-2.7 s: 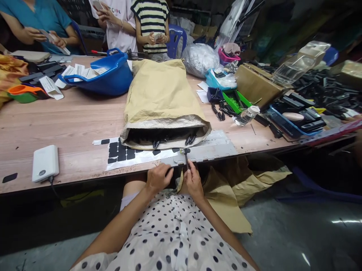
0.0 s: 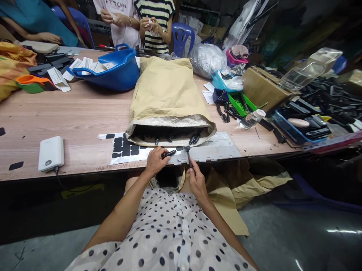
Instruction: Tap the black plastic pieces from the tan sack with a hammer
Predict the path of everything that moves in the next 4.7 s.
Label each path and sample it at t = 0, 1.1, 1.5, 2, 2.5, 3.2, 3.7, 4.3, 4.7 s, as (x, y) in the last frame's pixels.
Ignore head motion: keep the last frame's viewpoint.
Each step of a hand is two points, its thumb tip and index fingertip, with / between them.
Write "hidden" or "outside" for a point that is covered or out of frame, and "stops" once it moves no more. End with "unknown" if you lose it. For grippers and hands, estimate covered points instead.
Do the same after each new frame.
small hammer with black handle: hidden (190, 160) (189, 160) (189, 160) (187, 160) (183, 161) (183, 161) (187, 161) (186, 161)
black plastic piece: (169, 154) (171, 175) hidden hidden hidden hidden hidden hidden hidden
black plastic piece: (157, 142) (157, 142) (155, 141) (165, 154) (169, 153) (170, 155) (169, 155) (169, 153) (171, 178)
left hand: (167, 157)/(169, 154) (171, 174)/(172, 173) (157, 141)/(154, 141) (164, 156)/(165, 154) (167, 155)/(168, 152) (168, 157)/(170, 155) (168, 157)/(170, 154) (167, 154)/(169, 156) (171, 177)/(173, 178)

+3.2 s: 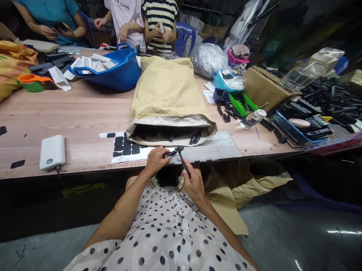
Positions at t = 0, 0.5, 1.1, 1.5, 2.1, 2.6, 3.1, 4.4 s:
small hammer with black handle: (183, 160) (183, 160) (187, 160) (186, 160) (185, 160) (185, 161) hidden (196, 160)
black plastic piece: (170, 154) (169, 154) (169, 152) (171, 177) hidden hidden hidden hidden
black plastic piece: hidden hidden hidden hidden (165, 142) (162, 136) (167, 150) (173, 157)
left hand: (168, 156)/(170, 155) (168, 156)/(169, 154) (167, 153)/(169, 155) (171, 177)/(172, 178) (168, 142)/(167, 143) (162, 138)/(161, 137) (166, 152)/(167, 149) (172, 158)/(172, 157)

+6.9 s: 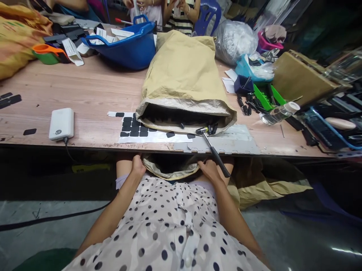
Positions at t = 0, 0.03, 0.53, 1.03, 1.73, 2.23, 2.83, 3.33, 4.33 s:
small hammer with black handle: (213, 151) (213, 151) (213, 151) (214, 152) (209, 146) (197, 149) (192, 149) (196, 150) (196, 149)
black plastic piece: (182, 126) (182, 126) (182, 126) (180, 126) (178, 140) (177, 140) (178, 141) (177, 140) (173, 168)
left hand: (142, 151)/(144, 148) (143, 152)/(144, 150) (151, 159)/(145, 159) (173, 127)/(177, 123) (178, 143)/(179, 140) (179, 142)/(179, 140) (178, 143)/(179, 140) (179, 142)/(179, 140) (171, 169)/(172, 170)

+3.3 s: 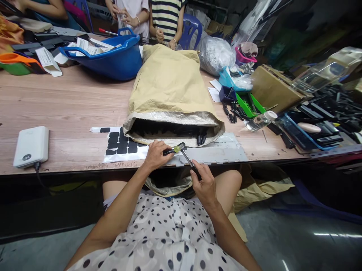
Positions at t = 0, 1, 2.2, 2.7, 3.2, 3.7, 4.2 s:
black plastic piece: (169, 151) (167, 180) hidden hidden hidden hidden hidden
black plastic piece: (199, 139) (199, 139) (190, 134) (171, 151) (170, 152) (171, 150) (175, 149)
left hand: (171, 153)/(171, 151) (166, 183)/(166, 183) (185, 140)/(184, 138) (169, 154)/(170, 152) (169, 154)/(171, 152) (168, 155)/(169, 151) (168, 149)/(168, 153)
right hand: (193, 170)/(190, 159) (189, 169)/(187, 159) (188, 172)/(187, 160) (188, 174)/(188, 161) (187, 176)/(184, 161) (188, 175)/(187, 161) (189, 174)/(190, 160)

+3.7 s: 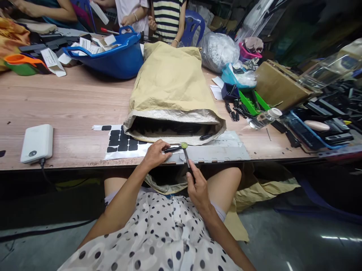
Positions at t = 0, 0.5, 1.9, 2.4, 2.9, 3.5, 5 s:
black plastic piece: (206, 137) (206, 137) (203, 134) (183, 139) (172, 148) (172, 148) (175, 180)
left hand: (169, 153)/(170, 149) (168, 147)/(168, 151) (201, 134)/(201, 135) (180, 142)/(180, 141) (172, 151)/(171, 150) (172, 152)/(172, 150) (173, 177)/(170, 182)

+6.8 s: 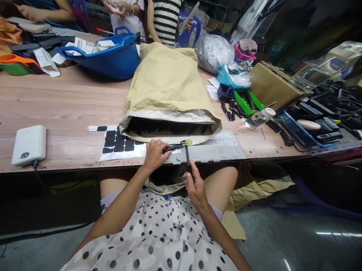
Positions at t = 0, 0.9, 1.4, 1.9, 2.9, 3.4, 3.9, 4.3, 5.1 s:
small hammer with black handle: (186, 160) (180, 164) (188, 160) (187, 160) (186, 159) (186, 159) (184, 159) (182, 161) (189, 162)
black plastic piece: (171, 148) (168, 148) (169, 152) (172, 162) hidden hidden hidden hidden hidden
left hand: (169, 151)/(170, 149) (169, 151)/(170, 149) (169, 155)/(169, 152) (173, 164)/(173, 161) (170, 131)/(168, 127) (168, 149)/(168, 147) (168, 150)/(169, 148) (168, 150)/(169, 148) (167, 146)/(168, 149)

